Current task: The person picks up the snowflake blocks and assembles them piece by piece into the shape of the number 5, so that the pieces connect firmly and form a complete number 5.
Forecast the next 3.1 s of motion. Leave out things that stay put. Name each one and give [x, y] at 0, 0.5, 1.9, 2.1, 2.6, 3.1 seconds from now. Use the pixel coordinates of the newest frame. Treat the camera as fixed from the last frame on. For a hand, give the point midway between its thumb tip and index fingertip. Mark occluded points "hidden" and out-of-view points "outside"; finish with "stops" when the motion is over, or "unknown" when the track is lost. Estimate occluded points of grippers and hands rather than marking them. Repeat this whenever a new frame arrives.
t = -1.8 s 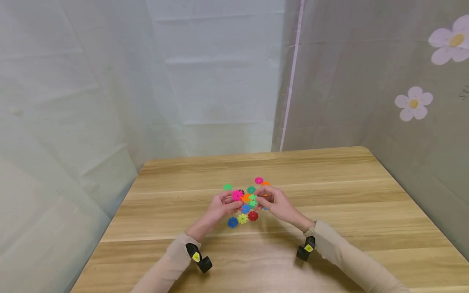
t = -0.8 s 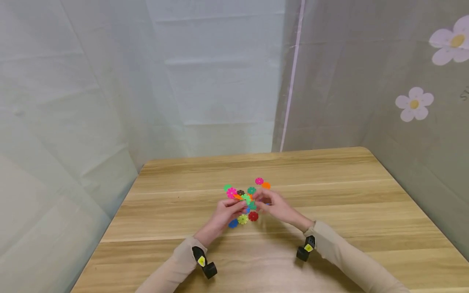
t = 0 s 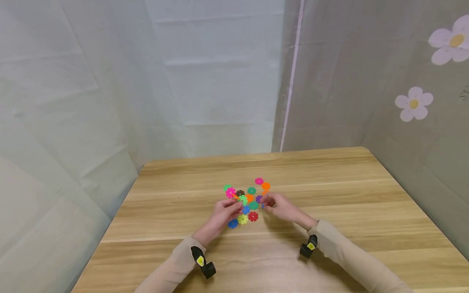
blue snowflake block: [265, 206] [266, 206] [262, 209] [259, 208] [254, 207] [254, 204]

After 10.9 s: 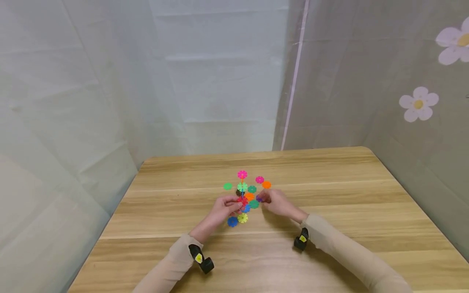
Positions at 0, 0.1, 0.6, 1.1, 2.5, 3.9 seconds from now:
purple snowflake block: [259, 199] [260, 199] [263, 201] [263, 203] [255, 204] [252, 206]

